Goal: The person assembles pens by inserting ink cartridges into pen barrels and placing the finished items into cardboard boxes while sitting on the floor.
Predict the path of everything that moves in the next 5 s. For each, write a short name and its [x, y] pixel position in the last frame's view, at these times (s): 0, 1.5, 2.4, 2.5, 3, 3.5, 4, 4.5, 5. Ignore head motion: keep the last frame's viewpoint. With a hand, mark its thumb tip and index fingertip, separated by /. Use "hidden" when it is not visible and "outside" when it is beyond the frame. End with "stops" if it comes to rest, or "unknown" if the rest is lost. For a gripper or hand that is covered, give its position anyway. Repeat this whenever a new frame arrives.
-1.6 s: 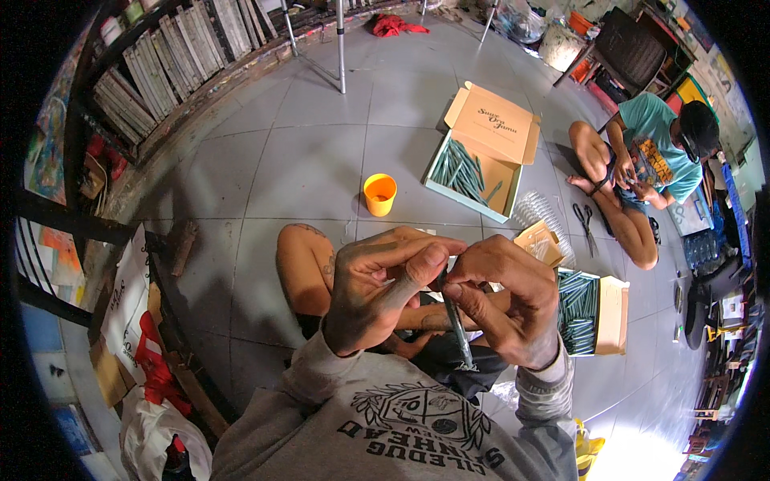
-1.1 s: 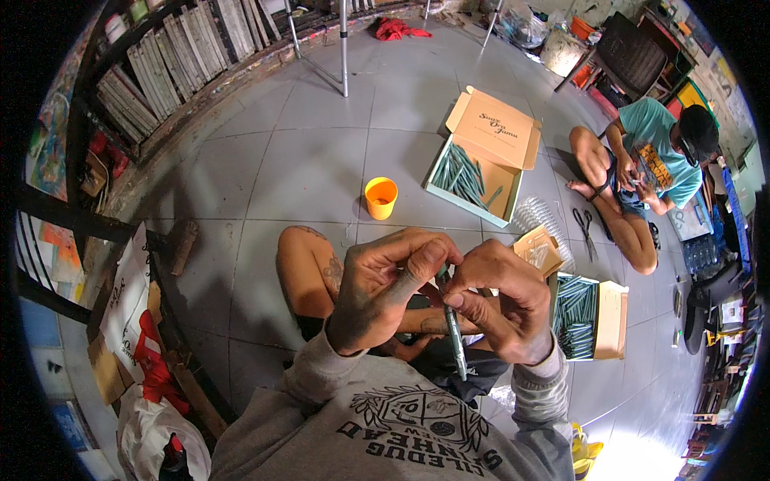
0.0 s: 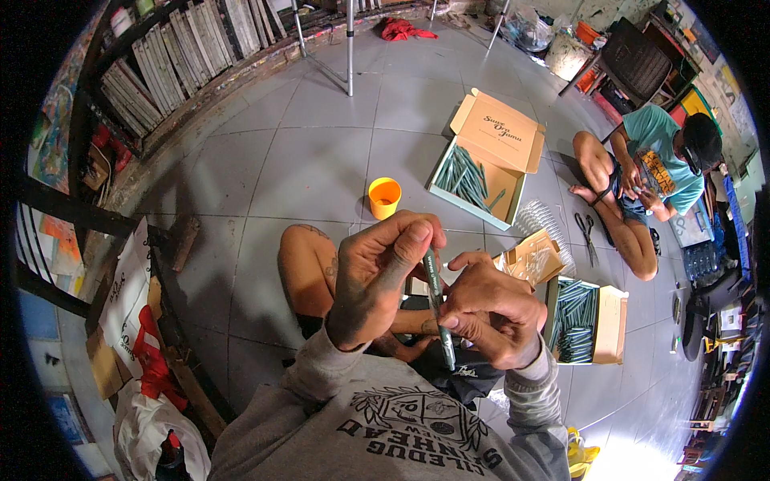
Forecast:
teal pen with white lettering: [439, 308] [412, 277] [391, 290] [394, 293] [399, 364] [388, 386] [357, 350] [338, 329] [402, 343]
clear plastic pen sleeve: [442, 316] [417, 302] [416, 349] [418, 355] [529, 390] hidden hidden hidden hidden
left hand: [418, 231]/[443, 237] [388, 198]/[411, 211] [380, 230]/[390, 236] [383, 232]/[393, 239] [405, 327]/[407, 336] [386, 348]/[396, 360] [337, 312]/[353, 314] [325, 293]/[336, 292] [383, 302]/[402, 294]
right hand: [443, 329]/[447, 316] [436, 367]/[434, 358] [432, 396]/[431, 390] [434, 400]/[432, 393] [528, 390]/[535, 386] [479, 287]/[479, 283] [541, 306]/[546, 294] [449, 274]/[448, 268] [512, 403]/[523, 393]

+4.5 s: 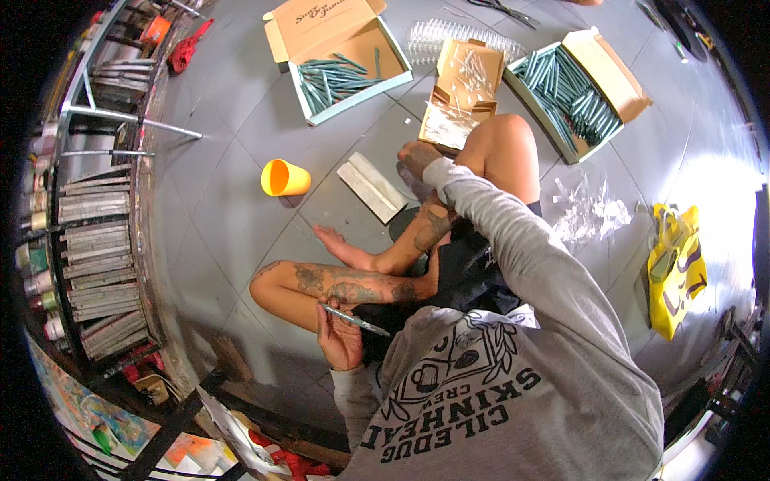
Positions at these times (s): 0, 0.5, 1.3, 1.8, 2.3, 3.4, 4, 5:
teal pen with white lettering: [355, 320] [396, 300] [361, 268] [373, 323] [386, 335] [390, 280] [374, 304] [371, 320]
wooden toothpick: hidden hidden hidden hidden hidden [443, 326] [406, 357] [401, 375]
left hand: [317, 307]/[323, 296] [337, 290]/[346, 266] [305, 311]/[298, 282] [306, 357]/[301, 320] [311, 368]/[311, 333] [338, 351]/[313, 309] [320, 376]/[299, 332] [316, 390]/[302, 349]
right hand: [410, 164]/[404, 160] [580, 223]/[583, 206] [484, 262]/[464, 247] [470, 272]/[445, 261] [478, 257]/[457, 242] [401, 325]/[446, 312] [369, 354]/[407, 349] [362, 367]/[402, 371]

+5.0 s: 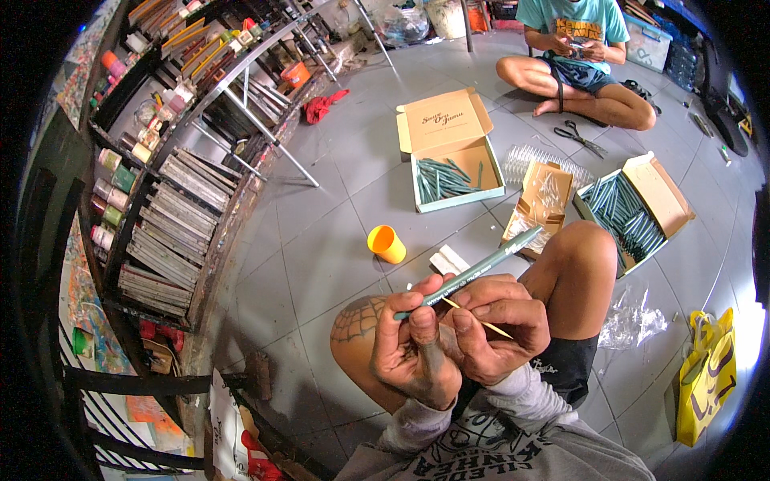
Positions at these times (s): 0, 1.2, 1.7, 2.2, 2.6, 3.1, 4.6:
teal pen with white lettering: [472, 273] [467, 274] [466, 277] [462, 276] [464, 276] [467, 278] [461, 332]
left hand: [418, 314]/[415, 292] [413, 318]/[410, 292] [412, 320]/[409, 294] [409, 319]/[410, 297] [410, 319]/[412, 295] [404, 312]/[412, 287] [445, 299]/[462, 293]
right hand: [452, 312]/[482, 305] [451, 318]/[479, 307] [456, 314]/[488, 306] [456, 308]/[488, 302] [460, 304]/[489, 300] [474, 317]/[506, 307] [472, 320]/[483, 333]

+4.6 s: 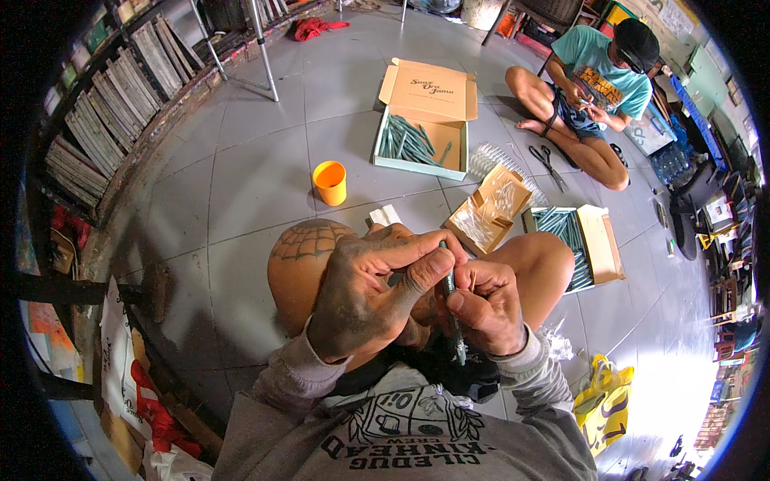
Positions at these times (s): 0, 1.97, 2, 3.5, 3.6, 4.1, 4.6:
teal pen with white lettering: [451, 301] [449, 302] [449, 302] [471, 228] [469, 212] [438, 168] [425, 146]
left hand: [451, 259]/[458, 259] [455, 253]/[458, 253] [453, 252]/[458, 252] [435, 236]/[437, 219] [428, 238]/[431, 232] [406, 292]/[401, 278] [424, 294]/[419, 277]
right hand: [448, 291]/[451, 307] [454, 289]/[447, 296] [456, 289]/[445, 295] [476, 234]/[457, 243] [475, 216]/[454, 222] [435, 163]/[430, 174] [419, 152]/[424, 150]

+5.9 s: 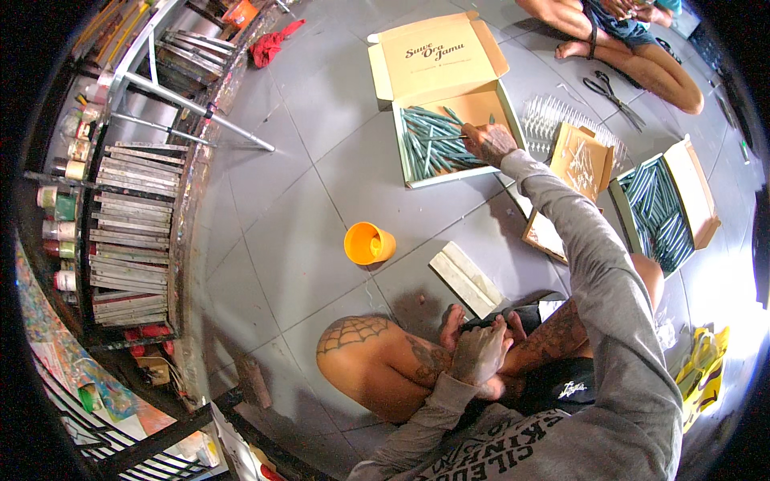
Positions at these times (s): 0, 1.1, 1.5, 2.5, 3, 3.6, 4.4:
teal pen with white lettering: hidden [466, 221] [497, 243] [486, 265] [486, 264] [486, 262] [471, 290]
wooden toothpick: hidden hidden [568, 210] [502, 270] [496, 272] [496, 270] hidden
left hand: [511, 340]/[506, 319] [468, 249]/[487, 233] [484, 282]/[502, 236] [476, 284]/[488, 249] [477, 282]/[489, 247] [477, 279]/[490, 247] [454, 296]/[472, 296]
right hand: [465, 143]/[468, 134] [556, 246]/[543, 237] [575, 216]/[558, 210] [504, 276]/[513, 272] [504, 277]/[508, 272] [502, 278]/[508, 272] [528, 257]/[526, 251]

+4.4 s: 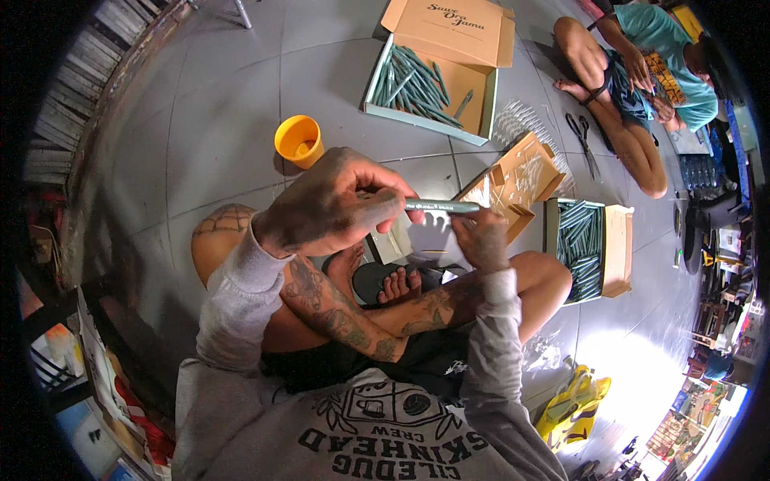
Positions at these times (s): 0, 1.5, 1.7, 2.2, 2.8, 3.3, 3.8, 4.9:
teal pen with white lettering: [415, 204] [417, 243] [416, 244] [416, 245] [412, 246] [412, 249] [425, 228] [554, 283]
white cotton swab: hidden [432, 251] [431, 254] [431, 257] [430, 260] [422, 264] hidden [590, 315]
left hand: [398, 201]/[410, 215] [399, 253]/[418, 231] [400, 254]/[417, 236] [403, 255]/[414, 248] [402, 256]/[410, 257] [399, 256]/[400, 260] [408, 234]/[429, 234] [523, 344]/[543, 265]
right hand: [454, 219]/[453, 213] [429, 252]/[443, 248] [432, 256]/[442, 250] [438, 259]/[440, 250] [438, 264]/[437, 253] [442, 272]/[439, 255] [556, 263]/[537, 264] [563, 341]/[616, 275]

